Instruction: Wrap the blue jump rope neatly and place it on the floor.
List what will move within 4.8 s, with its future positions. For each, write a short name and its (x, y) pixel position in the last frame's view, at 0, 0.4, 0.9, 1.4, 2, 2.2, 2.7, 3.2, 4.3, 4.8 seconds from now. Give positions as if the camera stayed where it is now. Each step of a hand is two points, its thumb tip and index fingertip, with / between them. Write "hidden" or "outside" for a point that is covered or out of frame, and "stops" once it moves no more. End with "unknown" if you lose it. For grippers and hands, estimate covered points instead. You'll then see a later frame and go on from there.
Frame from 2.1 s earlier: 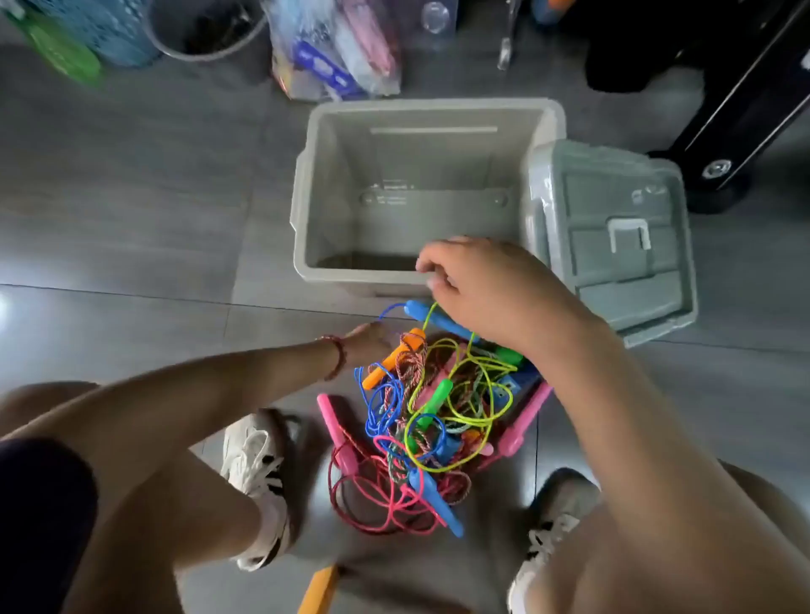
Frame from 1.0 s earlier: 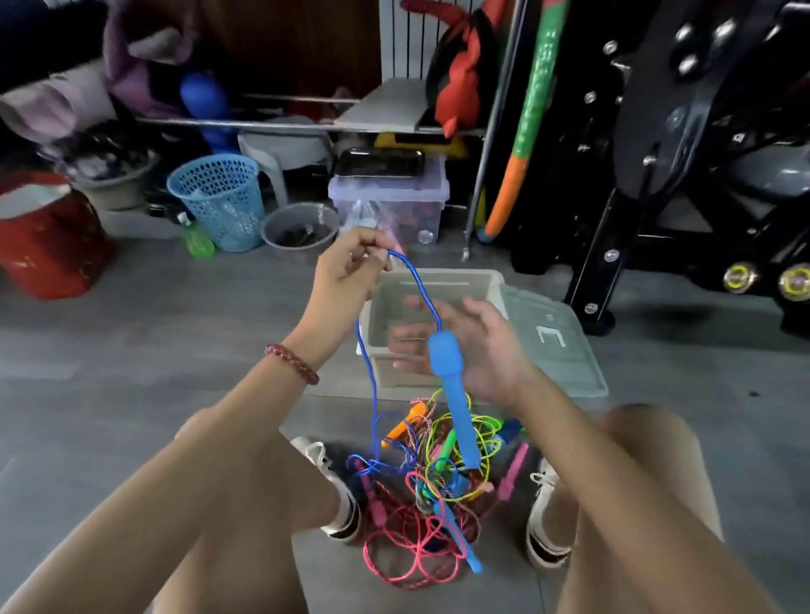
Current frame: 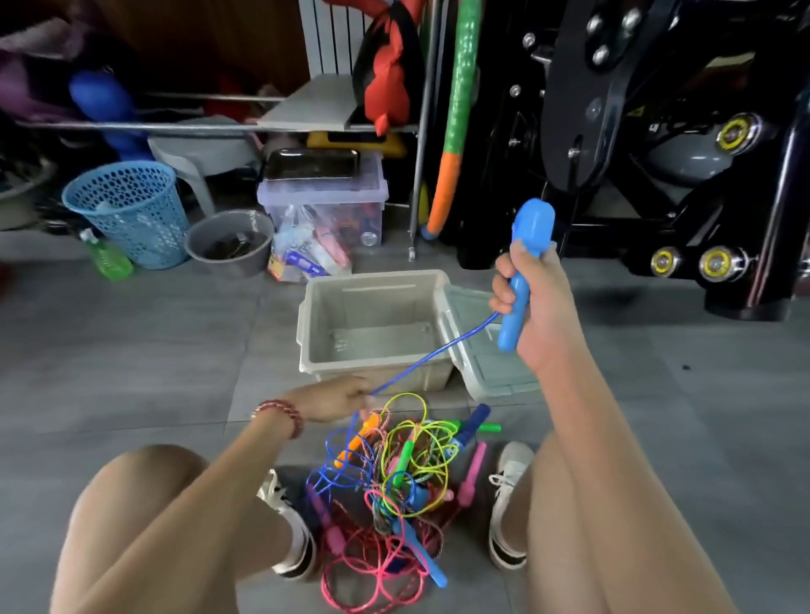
blue jump rope: (526, 260) (445, 295) (402, 365) (463, 327) (427, 325) (408, 340) (494, 313) (419, 351) (506, 327) (515, 335)
left hand: (375, 400)/(365, 416) (338, 336)/(341, 362) (376, 348)/(378, 378) (395, 360)/(392, 391) (372, 349)/(385, 360) (387, 346)/(402, 356) (399, 416)/(395, 424) (401, 371)/(403, 374) (306, 359)/(321, 344) (402, 449)/(396, 464)
right hand: (513, 244)/(515, 243) (446, 311)/(444, 286) (397, 388)/(385, 385) (434, 336)/(416, 324) (433, 348)/(424, 312) (401, 368)/(397, 340) (484, 313)/(470, 306) (416, 380)/(428, 380) (494, 305)/(481, 307) (513, 295)/(510, 316)

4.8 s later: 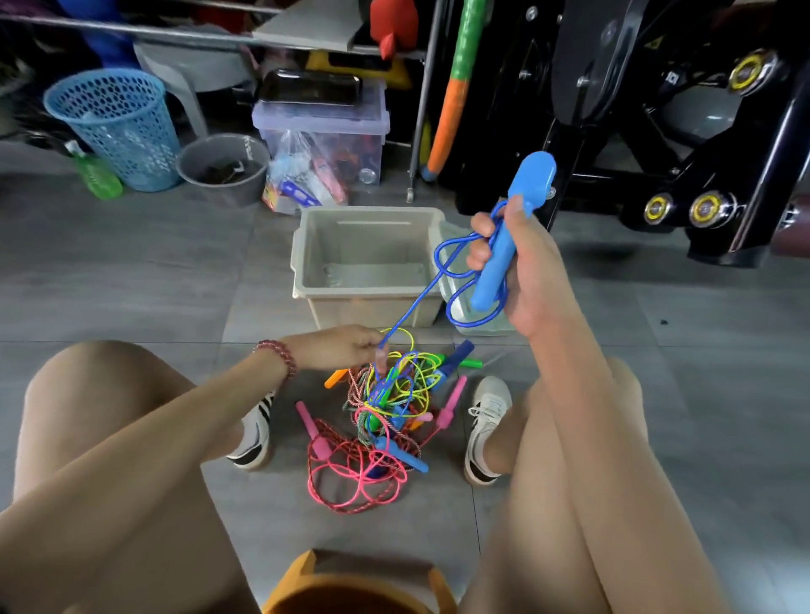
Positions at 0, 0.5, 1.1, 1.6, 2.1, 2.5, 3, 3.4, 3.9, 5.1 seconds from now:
blue jump rope: (501, 247) (413, 285) (500, 261) (469, 262) (427, 293) (502, 263) (422, 289) (453, 279) (501, 266) (462, 299)
left hand: (387, 355)/(381, 371) (401, 303)/(404, 287) (387, 334)/(382, 349) (363, 289)/(362, 298) (394, 284)/(383, 282) (361, 334)/(354, 346) (373, 283)/(368, 283) (396, 300)/(391, 316) (371, 314)/(378, 315) (361, 285)/(358, 250)
right hand: (502, 199)/(498, 220) (401, 309)/(404, 297) (479, 246)/(471, 242) (455, 279)/(466, 278) (403, 310)/(411, 313) (476, 246)/(478, 253) (408, 310)/(409, 296) (436, 277)/(445, 283) (486, 268)/(523, 228) (452, 295)/(457, 296)

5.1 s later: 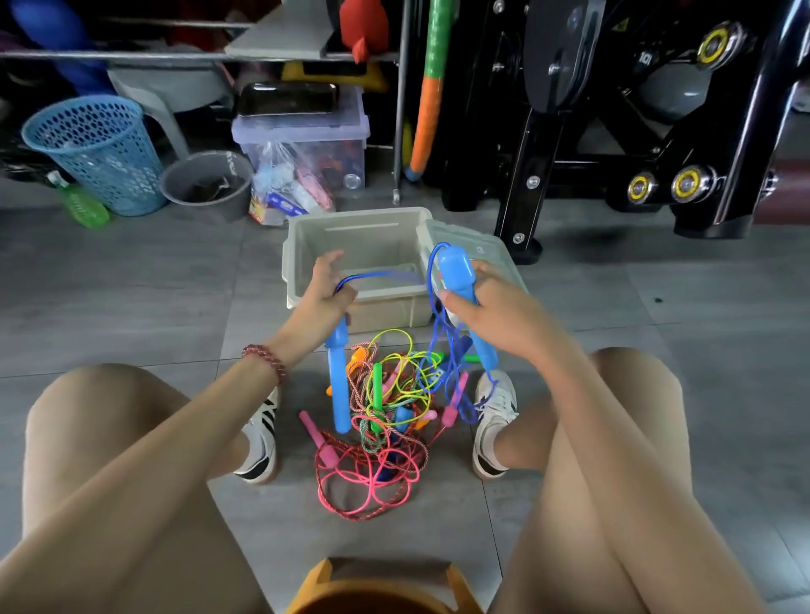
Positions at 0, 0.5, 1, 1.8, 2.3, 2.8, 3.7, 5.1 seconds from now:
blue jump rope: (453, 294) (404, 302) (397, 298) (386, 310) (391, 286) (377, 307) (386, 266) (379, 369)
left hand: (352, 289)/(346, 254) (376, 278)/(367, 223) (384, 282)/(392, 244) (364, 261)/(374, 250) (321, 220)/(331, 201) (376, 256)/(374, 248) (311, 220)/(357, 233) (390, 356)/(369, 333)
right hand: (442, 291)/(448, 292) (390, 319)/(386, 308) (384, 320)/(394, 291) (391, 309)/(377, 250) (396, 319)/(393, 236) (383, 326)/(376, 256) (400, 299)/(397, 234) (406, 377)/(380, 350)

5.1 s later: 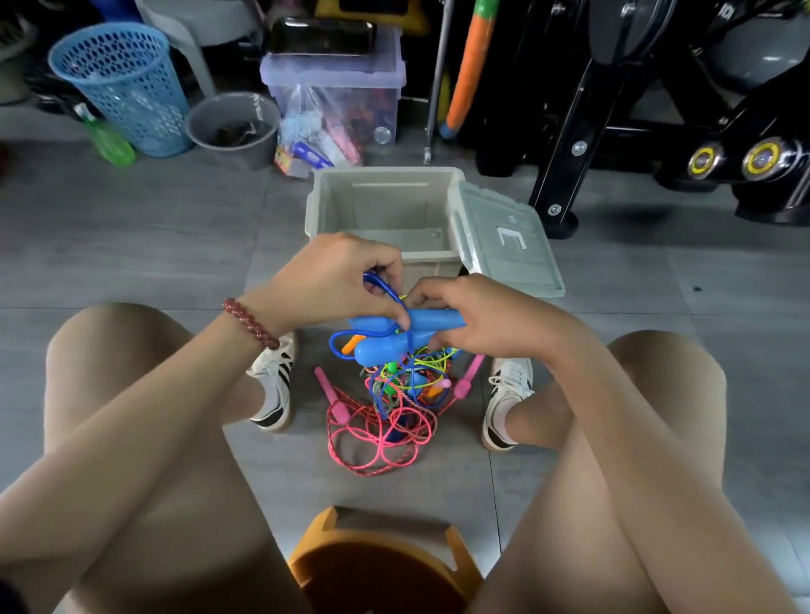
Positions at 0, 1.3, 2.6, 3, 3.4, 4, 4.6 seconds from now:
blue jump rope: (402, 333) (401, 359) (446, 206) (456, 206) (422, 217) (415, 221) (423, 216)
left hand: (416, 321)/(395, 295) (368, 308)/(368, 299) (423, 245)/(419, 230) (395, 225)/(386, 245) (426, 237)/(405, 167) (405, 221)/(389, 218) (410, 213)/(402, 199)
right hand: (429, 344)/(405, 313) (442, 375)/(385, 275) (457, 243)/(475, 187) (463, 229)/(475, 185) (431, 248)/(449, 215) (424, 258)/(429, 204) (429, 249)/(433, 197)

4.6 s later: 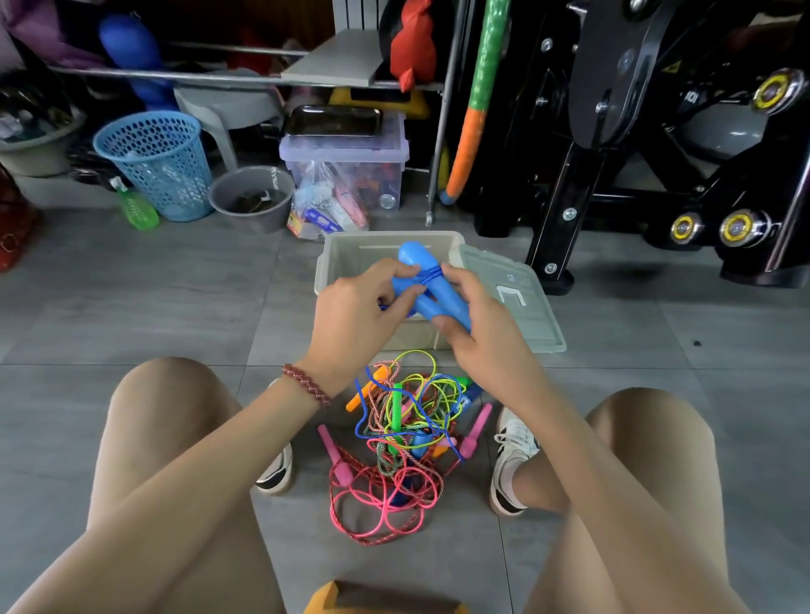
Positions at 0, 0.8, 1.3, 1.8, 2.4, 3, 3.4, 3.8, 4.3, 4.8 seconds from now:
blue jump rope: (428, 285) (465, 273) (454, 278) (409, 361) (405, 382) (420, 325) (458, 284) (479, 261) (435, 315) (392, 392)
left hand: (416, 283)/(409, 270) (383, 292)/(385, 325) (416, 329)/(388, 329) (424, 340)/(390, 325) (422, 344)/(388, 331) (402, 316)/(394, 308) (389, 321)/(373, 317) (396, 295)/(375, 295) (429, 337)/(399, 327) (412, 331)/(374, 321)
right hand: (433, 315)/(436, 267) (478, 293)/(491, 266) (464, 300)/(481, 278) (429, 374)/(430, 349) (430, 401)/(420, 360) (437, 340)/(447, 314) (471, 298)/(486, 275) (487, 283)/(504, 262) (451, 332)/(455, 315) (418, 413)/(421, 368)

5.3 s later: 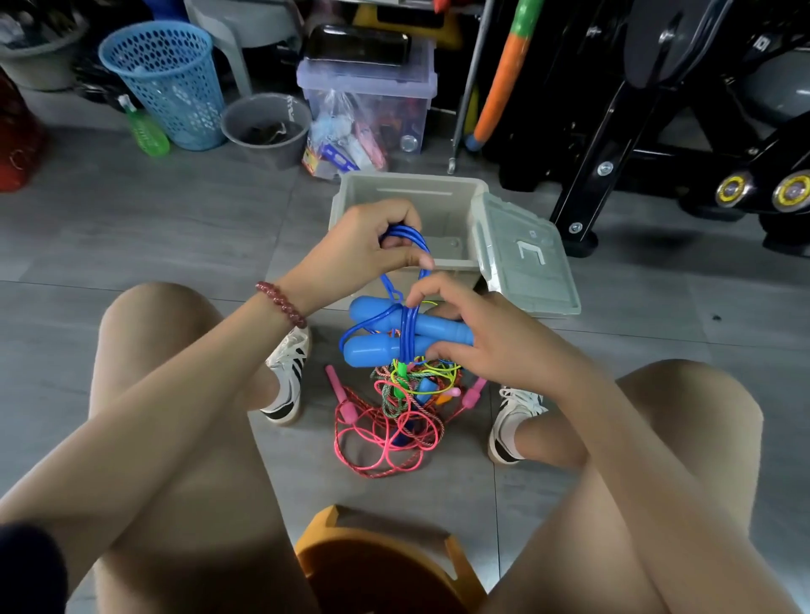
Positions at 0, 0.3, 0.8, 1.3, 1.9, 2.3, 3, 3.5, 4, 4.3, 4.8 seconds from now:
blue jump rope: (405, 330) (412, 320) (461, 234) (434, 266) (425, 277) (441, 232) (477, 215) (513, 212) (416, 325) (416, 334) (569, 186)
left hand: (434, 263)/(405, 252) (426, 258)/(394, 245) (389, 209)/(402, 218) (444, 269)/(451, 240) (442, 256)/(456, 246) (391, 186)/(440, 221) (436, 249)/(411, 267) (423, 248)/(394, 267) (442, 267)/(400, 257) (441, 275)/(392, 268) (415, 276)/(398, 282)
right hand: (425, 352)/(410, 306) (435, 341)/(409, 292) (483, 264)/(487, 217) (441, 292)/(452, 247) (432, 306)/(439, 252) (453, 278)/(456, 206) (488, 250)/(505, 225) (525, 244)/(541, 227) (447, 336)/(439, 317) (451, 348)/(445, 312) (561, 222)/(570, 186)

